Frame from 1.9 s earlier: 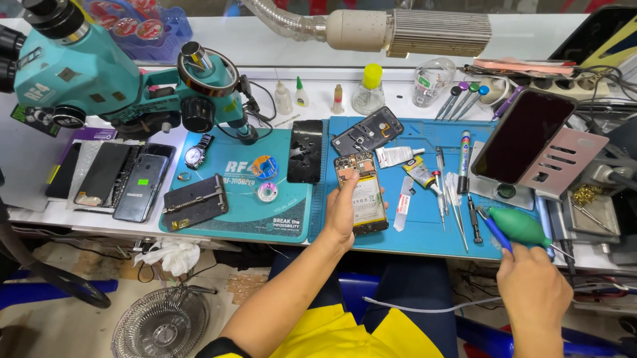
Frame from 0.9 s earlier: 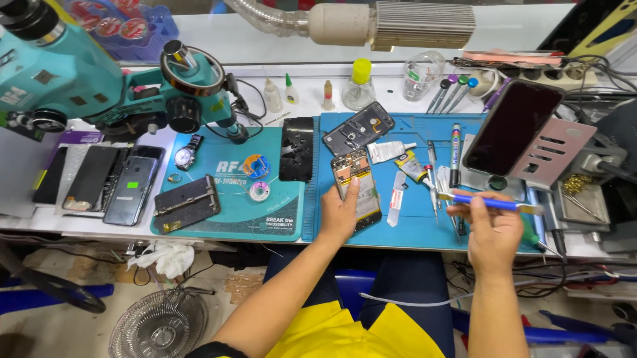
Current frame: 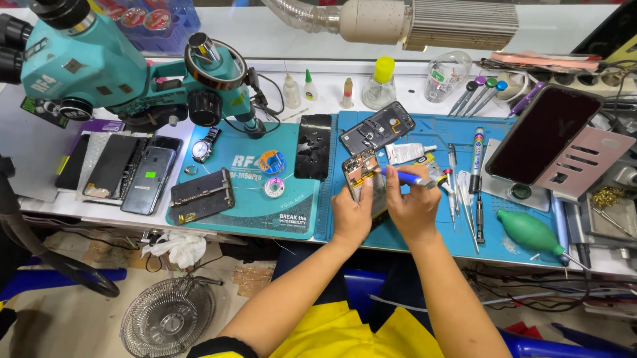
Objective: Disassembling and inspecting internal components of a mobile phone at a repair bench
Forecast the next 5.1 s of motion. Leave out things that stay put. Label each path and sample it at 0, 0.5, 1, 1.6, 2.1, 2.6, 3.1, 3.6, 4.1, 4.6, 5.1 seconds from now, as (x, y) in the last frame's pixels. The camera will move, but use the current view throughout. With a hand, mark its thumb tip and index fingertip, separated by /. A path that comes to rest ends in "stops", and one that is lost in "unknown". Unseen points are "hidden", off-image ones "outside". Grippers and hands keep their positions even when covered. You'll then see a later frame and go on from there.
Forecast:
opened phone with exposed battery: (366, 187) (371, 193) (375, 196) (378, 196) (375, 194) (376, 198) (373, 196) (368, 195) stops
blue-handled brush: (406, 178) (427, 173) (419, 178) (409, 169) (400, 202) (417, 202) (405, 209) (407, 190) (385, 196) (391, 196) (401, 190)
right hand: (385, 172)/(393, 178) (410, 166)/(412, 174) (407, 176)/(404, 194) (398, 167)/(396, 180) (386, 198)/(393, 206) (400, 194)/(403, 207) (392, 203)/(399, 213) (390, 179)/(394, 182) (371, 182)/(377, 186) (379, 180)/(385, 185) (385, 179)/(392, 184)

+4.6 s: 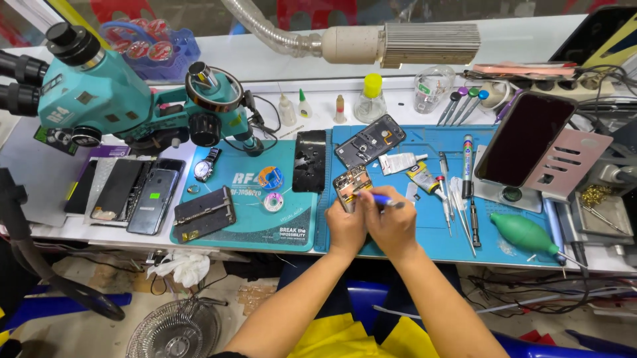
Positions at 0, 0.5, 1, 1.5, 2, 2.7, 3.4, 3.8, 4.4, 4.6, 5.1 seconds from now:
opened phone with exposed battery: (359, 201) (362, 204) (361, 203) (362, 203) (360, 200) (382, 199) (393, 209) stops
blue-handled brush: (380, 200) (389, 195) (390, 193) (388, 192) (391, 186) (427, 231) hidden hidden hidden hidden hidden
left hand: (366, 194)/(361, 205) (364, 198)/(362, 209) (364, 196)/(361, 207) (363, 197)/(361, 206) (364, 195)/(362, 203) (389, 182)/(389, 188) (400, 202)/(399, 205) (401, 204)/(400, 205) stops
right hand: (369, 186)/(376, 191) (375, 185)/(382, 190) (377, 184)/(381, 189) (374, 186)/(380, 190) (377, 180)/(383, 186) (431, 214)/(440, 217) (408, 201)/(411, 171) (408, 192)/(411, 172) (406, 191)/(411, 172) (400, 195)/(408, 168) (399, 189)/(410, 169)

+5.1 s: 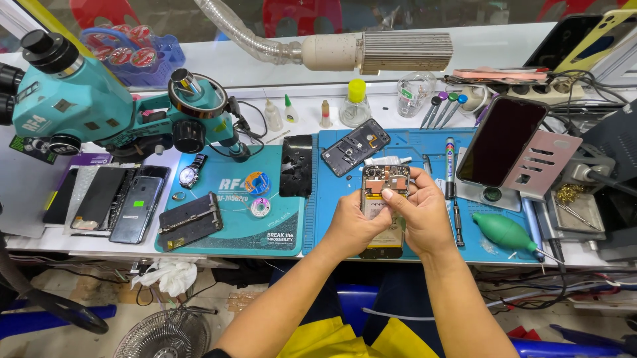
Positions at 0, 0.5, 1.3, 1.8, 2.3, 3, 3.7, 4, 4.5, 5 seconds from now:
opened phone with exposed battery: (383, 211) (380, 209) (378, 214) (376, 216) (381, 217) (336, 212) (328, 207) (329, 206) (329, 206) (334, 207)
blue-handled brush: hidden hidden (408, 237) (408, 237) (408, 237) (408, 237) (427, 206) (436, 212) (451, 222) (451, 222)
small black motherboard cover: (350, 150) (350, 150) (350, 150) (350, 150) (350, 150) (350, 150) (350, 150) (350, 150) (347, 148) (377, 171)
left hand: (392, 204)/(389, 209) (388, 204)/(385, 207) (387, 209)/(385, 207) (383, 212)/(380, 210) (386, 214)/(383, 215) (351, 208)/(349, 202) (336, 196)/(335, 189) (334, 198)/(330, 187) (333, 200)/(327, 184) (345, 203)/(338, 188)
right hand: (385, 190)/(395, 171) (397, 192)/(406, 167) (396, 197)/(394, 184) (391, 199)/(391, 188) (378, 198)/(385, 190) (429, 174)/(421, 182) (436, 221)/(439, 211) (412, 173)/(413, 171) (347, 158)/(358, 141) (388, 170)/(388, 158)

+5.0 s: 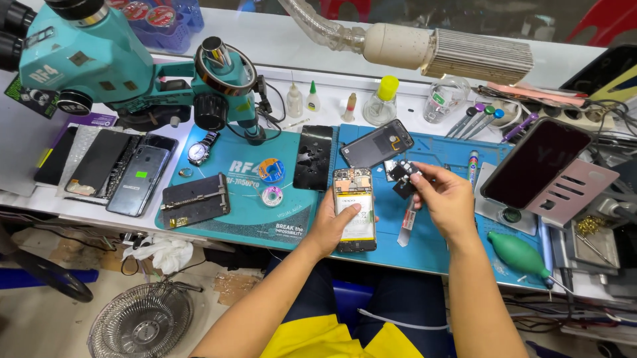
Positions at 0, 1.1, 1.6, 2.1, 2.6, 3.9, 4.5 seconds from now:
opened phone with exposed battery: (354, 209) (389, 238) (391, 233) (391, 224) (387, 224) (374, 227) (378, 230)
small black motherboard cover: (402, 177) (393, 212) (397, 208) (399, 198) (397, 199) (375, 199) (383, 202)
left hand: (367, 207)/(360, 189) (393, 240)/(392, 207) (395, 233)/(397, 205) (379, 201)/(399, 191) (375, 195)/(393, 193) (355, 195)/(373, 202) (361, 196)/(376, 209)
right hand: (413, 177)/(414, 165) (407, 207)/(410, 198) (407, 199)/(412, 191) (412, 190)/(416, 182) (408, 194)/(413, 187) (392, 198)/(385, 190) (407, 199)/(396, 189)

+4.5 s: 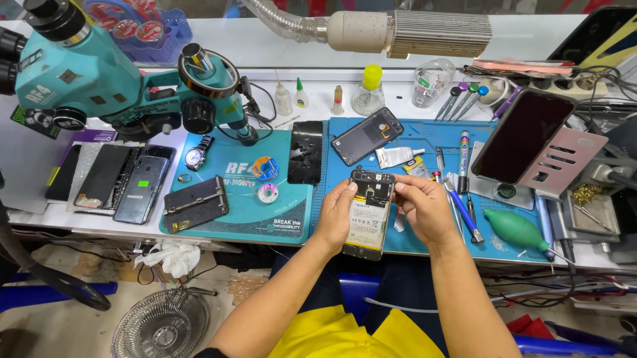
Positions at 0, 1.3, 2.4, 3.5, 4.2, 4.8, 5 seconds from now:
opened phone with exposed battery: (368, 215) (359, 205) (362, 219) (371, 223) (361, 218) (350, 217) (348, 217)
small black motherboard cover: (372, 187) (350, 188) (339, 209) hidden (338, 203) (330, 202) (329, 201)
left hand: (350, 183)/(366, 194) (346, 197)/(348, 185) (359, 167)/(358, 167) (380, 205)/(385, 200) (366, 221)/(359, 217) (358, 225)/(365, 230) (357, 227)/(363, 232)
right hand: (395, 183)/(385, 174) (352, 232)/(371, 180) (380, 217)/(383, 196) (404, 231)/(405, 217) (376, 249)/(397, 217) (369, 226)/(378, 203) (368, 212)/(368, 208)

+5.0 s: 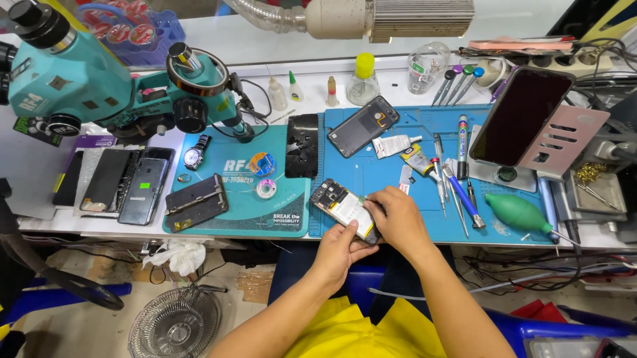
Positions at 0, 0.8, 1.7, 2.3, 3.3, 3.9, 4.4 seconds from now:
opened phone with exposed battery: (347, 211) (339, 193) (339, 192) (340, 192) (339, 192) (332, 186) (333, 196)
small black motherboard cover: (327, 196) (318, 178) (318, 177) (320, 176) (318, 175) (317, 164) (323, 173)
left hand: (356, 220)/(363, 225) (349, 202)/(352, 201) (349, 203)/(350, 200) (350, 203)/(351, 200) (348, 205)/(350, 201) (336, 196)/(333, 185) (335, 199)/(324, 179)
right hand: (368, 204)/(367, 200) (396, 180)/(389, 175) (424, 175)/(420, 174) (392, 187)/(393, 187) (420, 162)/(413, 158) (371, 213)/(366, 212) (390, 140)/(389, 139)

